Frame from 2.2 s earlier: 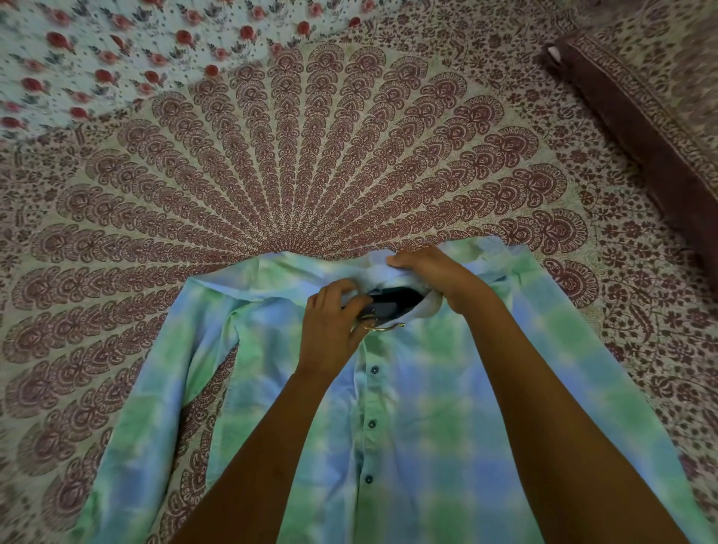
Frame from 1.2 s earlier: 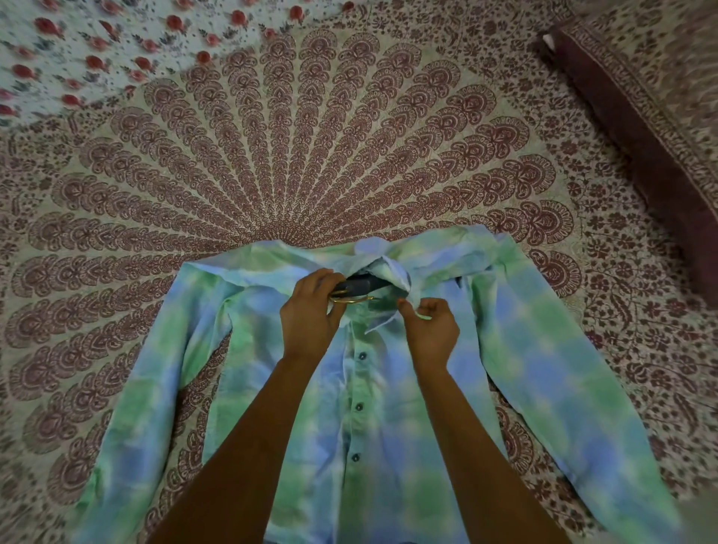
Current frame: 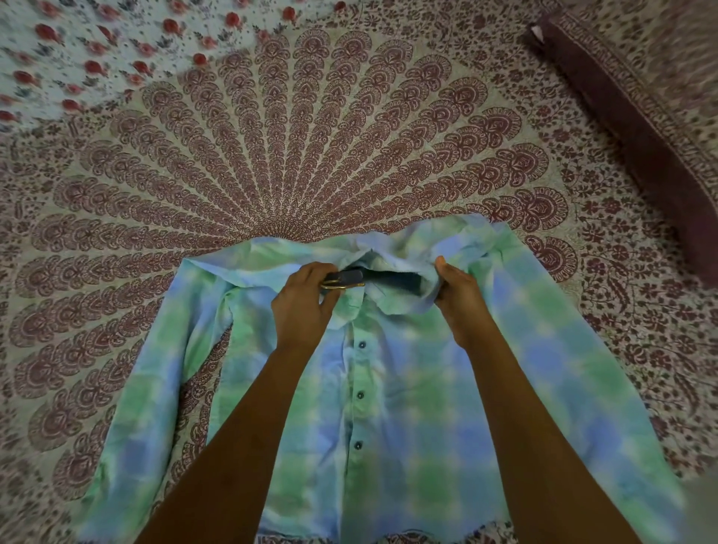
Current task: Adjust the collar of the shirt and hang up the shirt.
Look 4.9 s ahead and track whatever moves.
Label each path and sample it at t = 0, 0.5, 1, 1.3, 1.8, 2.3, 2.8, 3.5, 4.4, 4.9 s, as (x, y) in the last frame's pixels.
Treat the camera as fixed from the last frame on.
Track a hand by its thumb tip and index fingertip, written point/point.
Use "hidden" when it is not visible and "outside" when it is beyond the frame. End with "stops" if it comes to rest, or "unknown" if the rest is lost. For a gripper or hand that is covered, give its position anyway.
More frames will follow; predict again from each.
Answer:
blue and green plaid shirt: (361, 384) (360, 384) (354, 377) (355, 376) (356, 386) (361, 388) (347, 399) hidden hidden hidden
black hanger with metal hook: (351, 277) (352, 285) (339, 283) (350, 299) (361, 335) (366, 325) (331, 262) hidden hidden hidden
left hand: (336, 287)/(332, 268) (334, 301)/(333, 278) (331, 295)/(321, 266) (310, 292)/(318, 285) (290, 354)/(304, 332) (351, 347)/(357, 352) (283, 224)/(304, 223) unknown
right hand: (431, 260)/(417, 266) (381, 289)/(390, 264) (357, 264)/(342, 260) (390, 280)/(375, 262) (409, 331)/(399, 305) (397, 331)/(386, 297) (339, 270)/(342, 224) unknown

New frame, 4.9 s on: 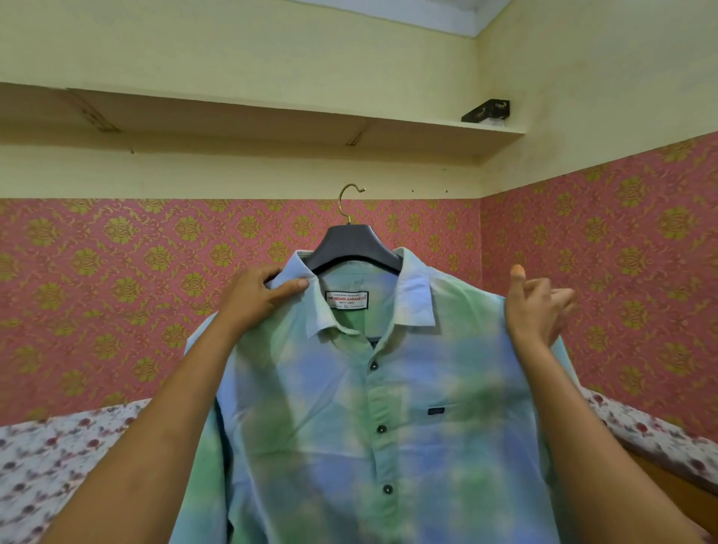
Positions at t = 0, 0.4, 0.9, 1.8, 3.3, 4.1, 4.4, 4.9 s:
blue and green plaid shirt: (381, 426) (358, 441) (356, 455) (356, 492) (354, 495) (352, 486) (360, 487) (371, 487)
black hanger with metal hook: (351, 246) (349, 252) (345, 271) (352, 293) (356, 302) (366, 295) (366, 304) (372, 301)
left hand: (306, 279)/(282, 295) (300, 284)/(267, 300) (224, 324)/(228, 330) (197, 368)/(203, 370) (321, 333)/(285, 342) (332, 359)/(340, 331) (341, 352)/(334, 343) (329, 338)/(310, 295)
right hand: (522, 267)/(527, 290) (403, 298)/(434, 309) (397, 314)/(441, 326) (402, 338)/(445, 348) (357, 350)/(378, 343) (393, 333)/(439, 348) (391, 341)/(438, 354) (402, 338)/(447, 351)

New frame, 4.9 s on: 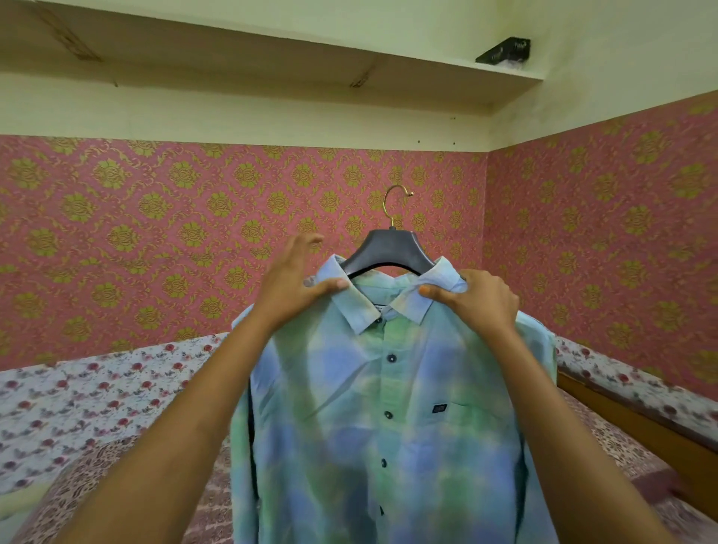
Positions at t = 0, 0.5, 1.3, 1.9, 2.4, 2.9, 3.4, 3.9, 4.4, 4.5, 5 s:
blue and green plaid shirt: (388, 421) (405, 444) outside hidden hidden hidden hidden hidden hidden hidden hidden
black hanger with metal hook: (389, 249) (396, 248) outside hidden hidden hidden hidden hidden hidden hidden hidden
left hand: (349, 283)/(326, 241) (342, 294)/(316, 306) (560, 305)/(534, 307) unknown
right hand: (420, 285)/(463, 299) (445, 287)/(498, 299) outside unknown

